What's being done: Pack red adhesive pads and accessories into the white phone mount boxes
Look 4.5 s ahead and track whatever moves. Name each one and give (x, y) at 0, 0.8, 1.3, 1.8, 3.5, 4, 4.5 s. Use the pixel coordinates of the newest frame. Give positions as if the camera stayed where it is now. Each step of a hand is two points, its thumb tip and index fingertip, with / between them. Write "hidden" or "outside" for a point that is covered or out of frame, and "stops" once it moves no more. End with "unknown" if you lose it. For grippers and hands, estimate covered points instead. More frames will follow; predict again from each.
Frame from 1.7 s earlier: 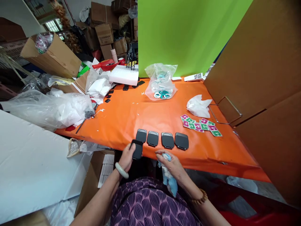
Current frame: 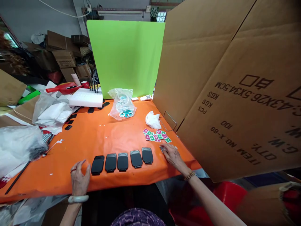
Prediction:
light blue cloth: (168, 149) (175, 140) (179, 145) stops
stack of white plastic sleeves: (153, 120) (153, 120) (153, 120) (151, 117) (148, 126) (151, 129) (151, 129)
white phone mount box: hidden hidden hidden hidden (131, 140) (128, 140) (118, 130)
left hand: (90, 164)/(87, 159) (87, 167)/(83, 162) (84, 161)/(82, 157) (86, 159)/(83, 158) (84, 149)/(82, 147) (93, 148)/(80, 142) unknown
right hand: (164, 148)/(160, 147) (176, 143)/(175, 138) (166, 152)/(163, 152) (151, 118)/(152, 117) (150, 121)/(148, 119) (134, 141)/(127, 134) (120, 131)/(119, 125)

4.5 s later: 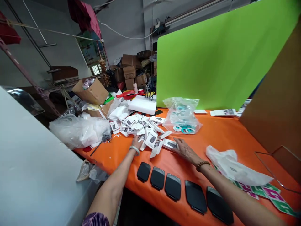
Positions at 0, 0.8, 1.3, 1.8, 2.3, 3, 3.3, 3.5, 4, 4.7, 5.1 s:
stack of white plastic sleeves: (233, 166) (233, 166) (228, 163) (228, 161) (235, 165) (238, 172) stops
white plastic sleeve: hidden hidden hidden hidden hidden (190, 191) (175, 188) (172, 192) (161, 199) outside outside
right hand: (173, 147)/(172, 139) (188, 158)/(182, 152) (235, 178)/(230, 178) (245, 175)/(240, 176) (254, 173)/(256, 175) (205, 168)/(208, 170) (186, 175)/(181, 166) (174, 192)/(167, 179) (166, 188)/(167, 187) (161, 205)/(164, 212) (160, 209)/(166, 214)

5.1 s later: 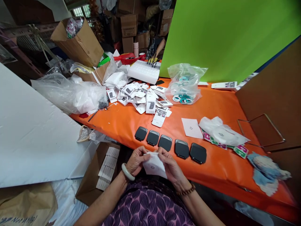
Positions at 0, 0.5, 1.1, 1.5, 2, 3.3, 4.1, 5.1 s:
black phone mount: (141, 134) (141, 134) (141, 133) (142, 133) (154, 143) (174, 171) hidden hidden
white plastic sleeve: (154, 165) (154, 170) (136, 155) (136, 150) (151, 156) (170, 195) (171, 182) (140, 123)
left hand: (152, 156)/(145, 155) (147, 154)/(145, 155) (133, 154)/(136, 155) (133, 152)/(136, 152) (149, 160)/(151, 162) (178, 185)/(170, 182) (176, 169)/(169, 170) unknown
right hand: (159, 155)/(162, 158) (154, 151)/(157, 154) (141, 135)/(144, 129) (142, 131)/(145, 128) (155, 142)/(157, 136) (186, 185)/(188, 188) (174, 180)/(173, 174) unknown

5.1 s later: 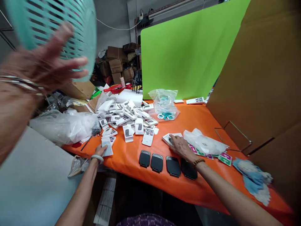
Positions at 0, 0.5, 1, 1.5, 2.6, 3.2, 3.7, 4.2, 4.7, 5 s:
white plastic sleeve: (130, 145) (124, 133) (121, 132) (128, 153) stops
white plastic sleeve: hidden hidden hidden hidden hidden (161, 164) (160, 187) (137, 189) (136, 176) (138, 176)
white phone mount box: hidden (147, 137) (143, 123) (142, 132) stops

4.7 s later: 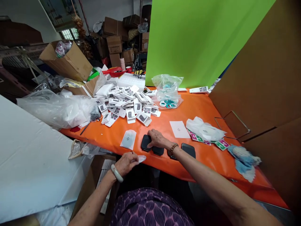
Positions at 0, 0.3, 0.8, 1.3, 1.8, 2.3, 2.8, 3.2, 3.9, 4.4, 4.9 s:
black phone mount: (146, 143) (149, 146) (158, 159) (160, 162) hidden hidden hidden hidden hidden hidden hidden
black phone mount: (173, 155) (173, 155) (173, 155) (173, 155) (173, 155) (173, 155) (173, 155) (173, 155) (173, 155) (174, 150) (176, 149)
white plastic sleeve: (179, 129) (179, 129) (179, 129) (179, 129) (179, 129) (179, 129) (179, 129) (171, 136) (171, 187) (166, 177) (167, 171)
white plastic sleeve: (141, 159) (144, 159) (154, 177) (164, 179) (152, 163) (144, 140) stops
left hand: (138, 162)/(139, 165) (143, 163)/(144, 165) (156, 168)/(154, 170) (159, 170)/(156, 172) (148, 152)/(145, 151) (143, 149)/(145, 147) (149, 152)/(150, 150) (162, 150)/(154, 136) (170, 162)/(166, 171) (165, 173)/(163, 176) (165, 169)/(165, 170)
right hand: (149, 146)/(149, 139) (151, 146)/(154, 141) (159, 162)/(154, 154) (170, 168)/(172, 170) (152, 158)/(152, 155) (148, 135)/(147, 131) (181, 122)/(181, 122) (176, 135)/(176, 137) (175, 169)/(177, 178) (176, 156)/(175, 146) (179, 148)/(180, 142)

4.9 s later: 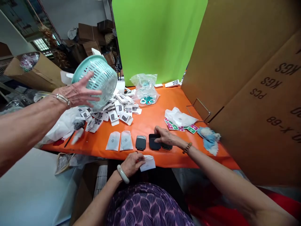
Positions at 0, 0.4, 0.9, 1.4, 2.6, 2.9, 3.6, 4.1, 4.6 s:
black phone mount: (141, 143) (141, 143) (141, 143) (141, 143) (138, 144) (150, 145) (153, 143) stops
black phone mount: (154, 142) (152, 148) (152, 155) hidden hidden hidden hidden hidden hidden
white plastic sleeve: (148, 163) (153, 160) (152, 171) (149, 162) (127, 145) (139, 141) stops
white plastic sleeve: hidden hidden hidden hidden hidden hidden hidden (161, 128) (150, 163)
left hand: (145, 162)/(146, 163) (150, 161)/(150, 163) (152, 163)/(147, 164) (147, 155)/(143, 157) (128, 141)/(126, 141) (139, 138)/(137, 137) (143, 145)/(141, 136) (152, 138)/(153, 135) (148, 148)/(151, 153)
right hand: (156, 140)/(157, 134) (153, 148)/(156, 143) (152, 158)/(154, 155) (153, 161)/(154, 161) (136, 147)/(136, 145) (149, 147)/(148, 146) (181, 118)/(179, 119) (167, 132)/(166, 134) (149, 146)/(150, 146)

